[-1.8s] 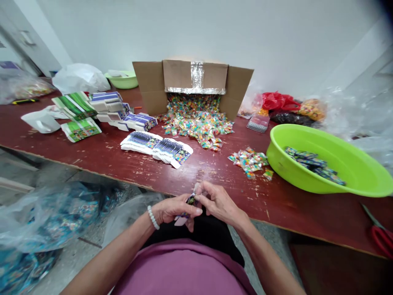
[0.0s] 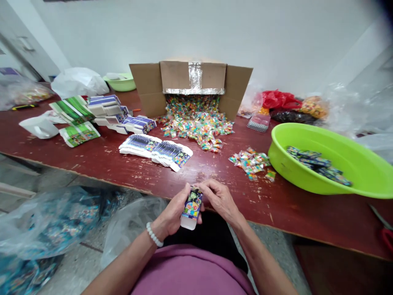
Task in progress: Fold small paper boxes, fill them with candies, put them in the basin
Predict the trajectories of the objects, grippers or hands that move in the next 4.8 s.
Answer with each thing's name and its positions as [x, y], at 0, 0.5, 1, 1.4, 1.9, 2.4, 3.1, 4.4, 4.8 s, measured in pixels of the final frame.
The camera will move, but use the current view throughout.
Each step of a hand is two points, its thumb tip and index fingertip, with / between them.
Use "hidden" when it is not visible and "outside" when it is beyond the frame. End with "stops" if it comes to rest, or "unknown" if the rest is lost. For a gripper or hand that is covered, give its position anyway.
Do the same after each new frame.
small printed paper box: [192, 206] [194, 202] [195, 206] [192, 208] [199, 189] [202, 206] [200, 204] [229, 182] [339, 175]
small candy packet: [270, 175] [270, 175] [270, 175] [251, 179] [224, 184] [209, 190] hidden hidden hidden
left hand: [191, 183]/[204, 195] [193, 181]/[202, 202] [195, 183]/[202, 184] [198, 199]/[191, 190] [196, 188]/[188, 186] [207, 212]/[212, 197] [203, 188]/[208, 191] [190, 174]/[188, 169] [177, 165]/[169, 157]
right hand: [200, 187]/[198, 192] [198, 186]/[197, 188] [198, 193]/[195, 191] [263, 174]/[266, 168] [232, 178]/[228, 175] [212, 185]/[210, 183] [203, 191]/[202, 184] [227, 190]/[237, 167] [254, 166]/[273, 152]

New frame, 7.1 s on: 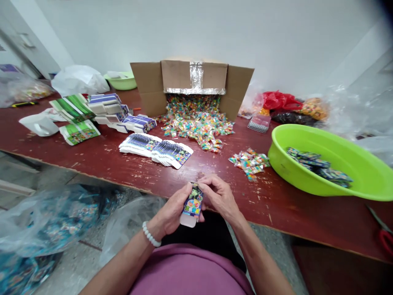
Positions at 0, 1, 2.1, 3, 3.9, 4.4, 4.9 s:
small printed paper box: [193, 204] [194, 189] [198, 207] [190, 205] [196, 207] [195, 212] [216, 186]
left hand: [193, 183]/[202, 192] [198, 181]/[198, 178] [205, 213]/[207, 203] [195, 185]/[201, 195] [205, 189]/[204, 185] [199, 187]/[207, 197] [194, 173]/[197, 172]
right hand: [201, 184]/[199, 187] [227, 176]/[227, 172] [210, 197]/[206, 192] [205, 194]/[207, 181] [202, 198]/[198, 195] [202, 198]/[197, 201] [217, 194]/[228, 170]

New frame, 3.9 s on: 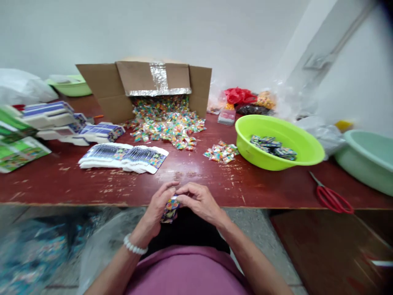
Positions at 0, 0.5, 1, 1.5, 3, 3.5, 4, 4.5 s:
small printed paper box: [170, 210] [171, 214] [189, 184] [286, 154] stops
small printed paper box: hidden hidden hidden hidden [166, 203] [165, 204] [174, 194] [169, 208]
left hand: [178, 189]/[179, 185] [173, 189]/[184, 197] [167, 176]/[172, 174] [151, 166]/[140, 161] [169, 199]/[180, 201] [178, 205]/[179, 202] [174, 198]/[163, 177] [169, 192]/[172, 193]
right hand: [175, 199]/[172, 197] [176, 200]/[172, 204] [192, 191]/[197, 167] [198, 170]/[201, 158] [177, 185]/[173, 177] [170, 197]/[169, 177] [178, 185]/[185, 172] [177, 189]/[179, 191]

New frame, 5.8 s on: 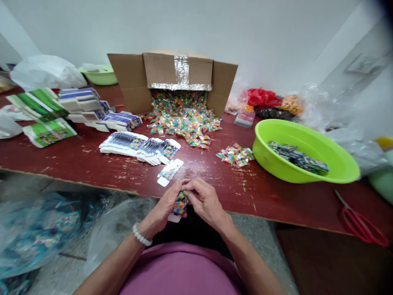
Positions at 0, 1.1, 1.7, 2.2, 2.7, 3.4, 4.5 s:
small printed paper box: [180, 204] [158, 210] [180, 201] [179, 206] [178, 208] [180, 202] hidden
small printed paper box: [171, 171] [171, 171] [171, 171] [171, 171] [171, 171] [171, 171] [181, 204]
small candy packet: hidden [227, 160] [191, 180] hidden hidden hidden hidden
left hand: [183, 181]/[191, 182] [165, 205]/[167, 202] [189, 199]/[191, 188] [182, 185]/[191, 196] [181, 184]/[189, 196] [178, 179]/[187, 180] [185, 209]/[194, 209]
right hand: [186, 192]/[183, 193] [228, 161]/[228, 158] [193, 179]/[194, 176] [186, 192]/[184, 185] [183, 193]/[184, 191] [180, 214]/[178, 184] [186, 184]/[182, 181]

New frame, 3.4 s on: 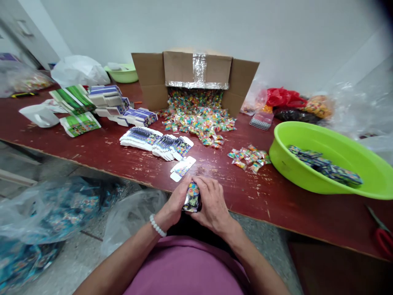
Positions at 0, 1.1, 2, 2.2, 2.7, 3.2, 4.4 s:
small printed paper box: [182, 168] [193, 199] [198, 188] [199, 191] [200, 200] [198, 201] [187, 184]
left hand: [192, 175]/[199, 177] [198, 204]/[206, 206] [200, 190]/[190, 171] [201, 190]/[196, 176] [202, 187]/[203, 184] [198, 183]/[205, 201] [189, 180]/[182, 172]
right hand: [191, 209]/[191, 179] [199, 180]/[195, 177] [207, 180]/[210, 171] [207, 182]/[205, 178] [208, 185]/[207, 185] [204, 186]/[204, 187] [226, 172]/[229, 173]

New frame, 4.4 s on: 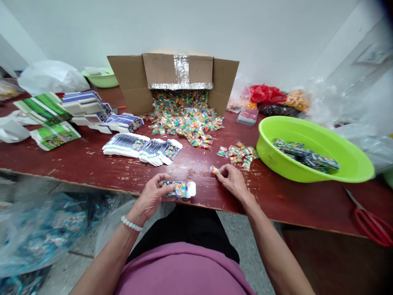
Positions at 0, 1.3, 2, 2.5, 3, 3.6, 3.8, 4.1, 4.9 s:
small printed paper box: [176, 189] [181, 202] [182, 207] [179, 205] [230, 177] [295, 142] stops
small printed paper box: hidden hidden hidden hidden hidden [162, 158] [161, 158] [161, 158] [181, 191]
stack of flat paper boxes: [160, 151] [160, 151] [160, 151] [160, 151] [159, 150] [151, 153] [149, 153] [148, 153] [149, 157]
left hand: [178, 185]/[170, 177] [181, 184]/[194, 191] [183, 184]/[193, 181] [182, 186]/[188, 181] [176, 158]/[167, 145] [163, 165]/[161, 157] [162, 166]/[160, 160] [161, 165]/[163, 156] [192, 200]/[191, 194]
right hand: [216, 173]/[219, 174] [195, 190]/[197, 177] [184, 195]/[186, 195] [176, 219]/[177, 191] unknown

